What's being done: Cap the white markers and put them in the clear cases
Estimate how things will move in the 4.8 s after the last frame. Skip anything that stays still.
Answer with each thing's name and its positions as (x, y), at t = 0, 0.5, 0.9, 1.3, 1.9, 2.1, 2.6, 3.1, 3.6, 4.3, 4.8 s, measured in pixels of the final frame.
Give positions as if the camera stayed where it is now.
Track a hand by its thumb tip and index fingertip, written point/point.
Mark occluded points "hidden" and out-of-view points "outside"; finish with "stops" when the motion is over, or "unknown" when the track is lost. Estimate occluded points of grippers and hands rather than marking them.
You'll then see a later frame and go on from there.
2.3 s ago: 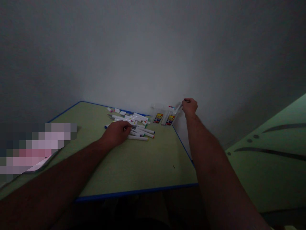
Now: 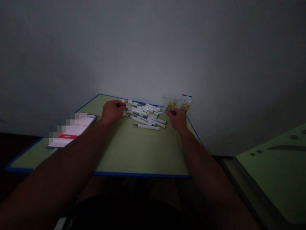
white marker with yellow end: (147, 127) (147, 127) (147, 127) (146, 127) (147, 128) (147, 128) (152, 124) (154, 122) stops
left hand: (124, 107)/(126, 106) (120, 108)/(121, 106) (120, 109)/(122, 108) (119, 113)/(122, 111) (119, 115)/(121, 113) (119, 115)/(121, 113) (119, 115)/(121, 113) (123, 113)/(125, 109) (125, 115)/(129, 111) (120, 114)/(120, 112) (117, 117)/(117, 113)
right hand: (168, 112)/(167, 112) (162, 118)/(158, 117) (153, 125)/(149, 123) (152, 129)/(147, 126) (151, 131)/(148, 127) (151, 131)/(148, 127) (153, 125)/(150, 120) (154, 122)/(151, 117) stops

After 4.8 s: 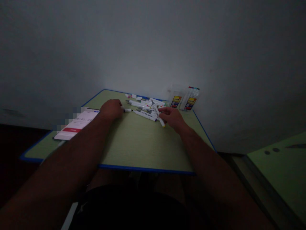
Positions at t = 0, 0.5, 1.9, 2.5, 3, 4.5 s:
white marker cap with yellow tip: hidden (139, 105) (141, 112) stops
left hand: (121, 111)/(121, 107) (139, 108)/(142, 103) (143, 110)/(145, 109) (143, 110)/(145, 109) (143, 110)/(145, 110) (145, 110)/(144, 113)
right hand: (159, 115)/(157, 111) (160, 114)/(157, 107) (159, 114)/(158, 111) (158, 114)/(158, 111) (158, 114)/(158, 110) (157, 121)/(155, 118)

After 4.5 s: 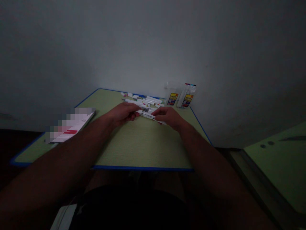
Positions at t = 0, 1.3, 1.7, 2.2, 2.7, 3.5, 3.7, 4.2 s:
white marker with yellow end: (152, 116) (148, 109) (146, 106) (145, 105) (145, 107) (144, 106) (145, 106) (148, 106)
white marker cap with yellow tip: (139, 111) (133, 106) (131, 105) (130, 104) (130, 105) (132, 106) (132, 106) (137, 103)
left hand: (142, 109)/(140, 111) (142, 110)/(141, 107) (140, 109)/(138, 105) (141, 109)/(138, 104) (142, 109)/(139, 106) (142, 109)/(140, 106) (141, 109)/(139, 105) (144, 109)/(140, 102)
right hand: (154, 119)/(151, 116) (154, 114)/(155, 108) (155, 109)/(156, 104) (156, 109)/(157, 105) (155, 113)/(156, 109) (154, 110)/(155, 104) (154, 110)/(155, 104) (160, 114)/(158, 110)

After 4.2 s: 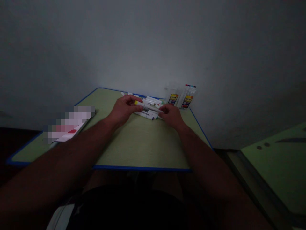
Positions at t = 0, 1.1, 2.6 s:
white marker with yellow end: (148, 107) (151, 109) (168, 94)
left hand: (144, 109)/(141, 102) (147, 112)/(148, 113) (138, 107)/(137, 104)
right hand: (160, 114)/(158, 110) (157, 105)/(158, 108) (182, 91)/(184, 91)

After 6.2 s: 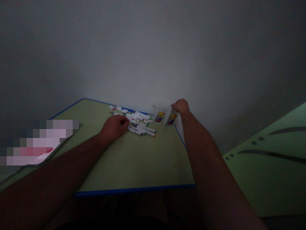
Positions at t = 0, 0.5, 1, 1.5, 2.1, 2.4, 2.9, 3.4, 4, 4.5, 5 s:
white marker with purple end: (134, 131) (134, 131) (134, 131) (134, 131) (134, 131) (133, 131) (134, 134) (134, 135) (144, 128) (155, 125) hidden
left hand: (127, 122)/(129, 124) (127, 122)/(128, 123) (115, 116)/(118, 115) (104, 114)/(108, 112) (108, 123)/(110, 120) (108, 124)/(110, 121) (109, 123)/(110, 121) (109, 121)/(111, 119) (110, 122)/(111, 120) (132, 119)/(131, 120) (141, 120)/(139, 119)

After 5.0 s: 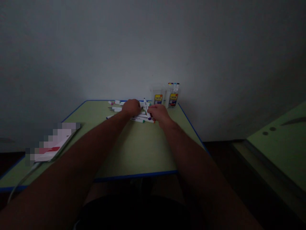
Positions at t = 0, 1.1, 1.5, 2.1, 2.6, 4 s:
left hand: (141, 109)/(140, 108) (120, 114)/(119, 111) (122, 113)/(120, 111) (123, 114)/(120, 112) (123, 113)/(120, 111) (119, 111)/(117, 110)

